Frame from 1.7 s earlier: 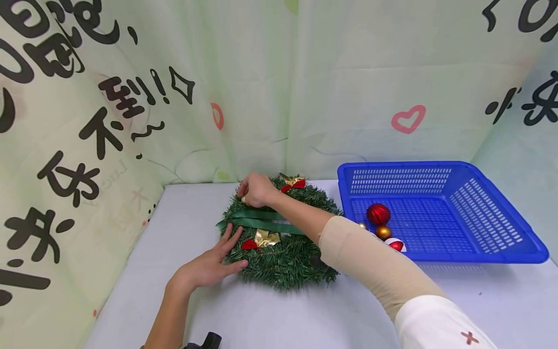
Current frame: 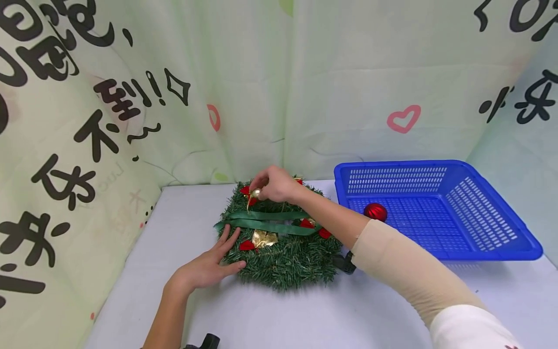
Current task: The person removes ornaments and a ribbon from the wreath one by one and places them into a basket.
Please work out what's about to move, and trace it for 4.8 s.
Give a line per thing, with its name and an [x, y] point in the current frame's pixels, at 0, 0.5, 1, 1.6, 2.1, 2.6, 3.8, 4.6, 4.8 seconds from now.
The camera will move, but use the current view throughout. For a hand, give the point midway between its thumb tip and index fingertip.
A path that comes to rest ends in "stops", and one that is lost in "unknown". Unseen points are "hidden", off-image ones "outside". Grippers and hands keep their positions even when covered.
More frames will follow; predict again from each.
small gold ball ornament: [256, 193] [265, 192] [280, 193] [294, 192] [312, 192] [335, 196] [375, 211] [363, 229] [363, 229]
right hand: [263, 195] [271, 194] [284, 195] [300, 193] [317, 193] [340, 196] [378, 209] [378, 215] [376, 216]

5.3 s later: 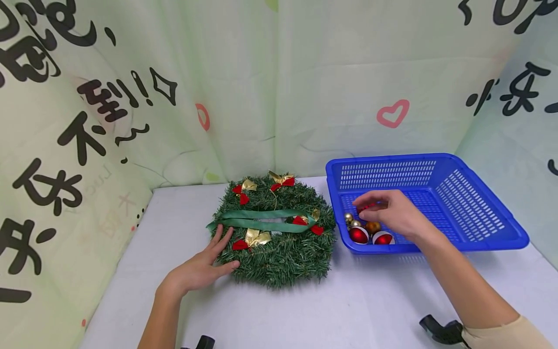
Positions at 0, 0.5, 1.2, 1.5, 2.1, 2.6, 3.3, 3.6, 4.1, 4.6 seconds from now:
right hand: [361, 210] [350, 207] [320, 213] [316, 215] [309, 219] [303, 218] [301, 219] [303, 217] [308, 209] [316, 203]

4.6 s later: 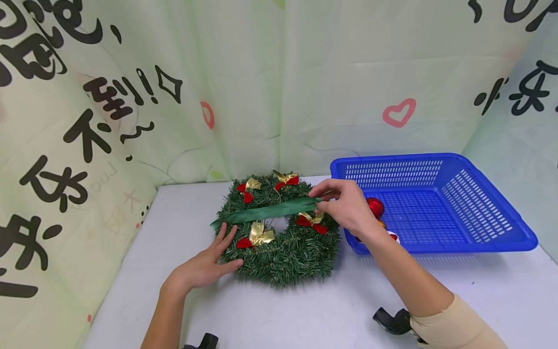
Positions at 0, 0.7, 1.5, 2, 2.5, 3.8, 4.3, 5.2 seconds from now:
green ribbon: [271, 211] [277, 206] [289, 200] [315, 193] [335, 186] [404, 173] [425, 175] [406, 174]
right hand: [320, 202] [326, 194] [342, 179] [362, 166] [386, 153] [466, 121] [489, 114] [442, 130]

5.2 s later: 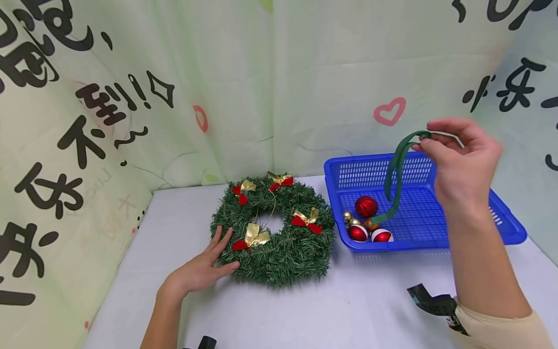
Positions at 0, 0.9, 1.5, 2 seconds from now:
green ribbon: [396, 173] [364, 190] [350, 207] [366, 218]
right hand: [429, 129] [380, 163] [372, 183] [373, 195]

